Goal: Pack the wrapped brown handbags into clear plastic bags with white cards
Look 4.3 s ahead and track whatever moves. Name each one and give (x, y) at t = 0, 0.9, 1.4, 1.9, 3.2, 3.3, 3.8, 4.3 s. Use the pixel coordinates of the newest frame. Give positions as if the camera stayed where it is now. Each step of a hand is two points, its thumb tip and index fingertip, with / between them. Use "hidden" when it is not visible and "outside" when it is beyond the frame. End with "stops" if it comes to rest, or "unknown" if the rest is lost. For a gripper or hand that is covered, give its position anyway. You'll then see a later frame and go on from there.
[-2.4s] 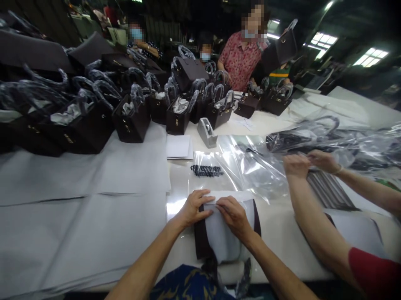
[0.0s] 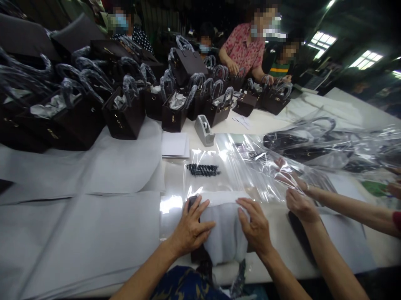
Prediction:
brown handbag wrapped in white sheet: (222, 231) (231, 232) (229, 224) (228, 216) (226, 232) stops
clear plastic bag with black print: (201, 185) (201, 185) (201, 183) (208, 170) (218, 179) (218, 177) (225, 184) (227, 182)
left hand: (205, 231)/(214, 227) (203, 241)/(204, 229) unknown
right hand: (244, 213)/(241, 204) (234, 179)/(231, 169) (214, 207)/(205, 196) (217, 168)/(215, 170) (231, 200)/(235, 204) (229, 204)/(232, 207) (239, 204)/(246, 204) (247, 217)/(239, 209)

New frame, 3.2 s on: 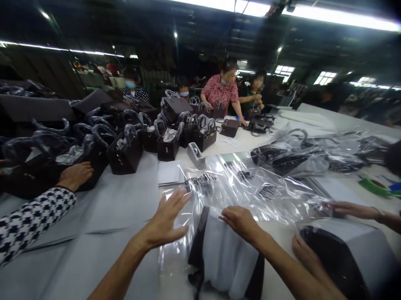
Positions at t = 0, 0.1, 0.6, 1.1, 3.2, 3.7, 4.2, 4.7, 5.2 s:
clear plastic bag with black print: (204, 197) (203, 195) (210, 199) (208, 197) (199, 214) (199, 186) (227, 145) (235, 178) (244, 173)
left hand: (188, 225)/(194, 198) (207, 228)/(209, 209) (217, 227)/(221, 230) (213, 210)/(214, 218) (230, 283)/(243, 289) unknown
right hand: (221, 217)/(225, 220) (219, 220)/(223, 224) (227, 218)/(233, 217) (232, 229)/(225, 223) unknown

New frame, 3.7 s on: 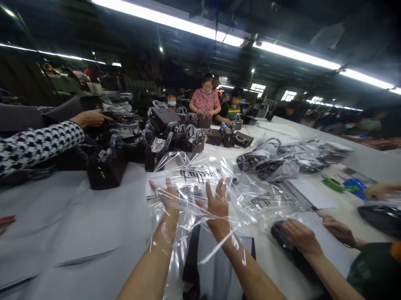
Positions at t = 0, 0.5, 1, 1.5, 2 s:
clear plastic bag with black print: (195, 196) (214, 157) (221, 192) (228, 189) (219, 188)
right hand: (198, 204)/(209, 183) (223, 197)/(239, 170) (240, 222)/(237, 204) (274, 219)/(268, 217) (257, 232)/(254, 235)

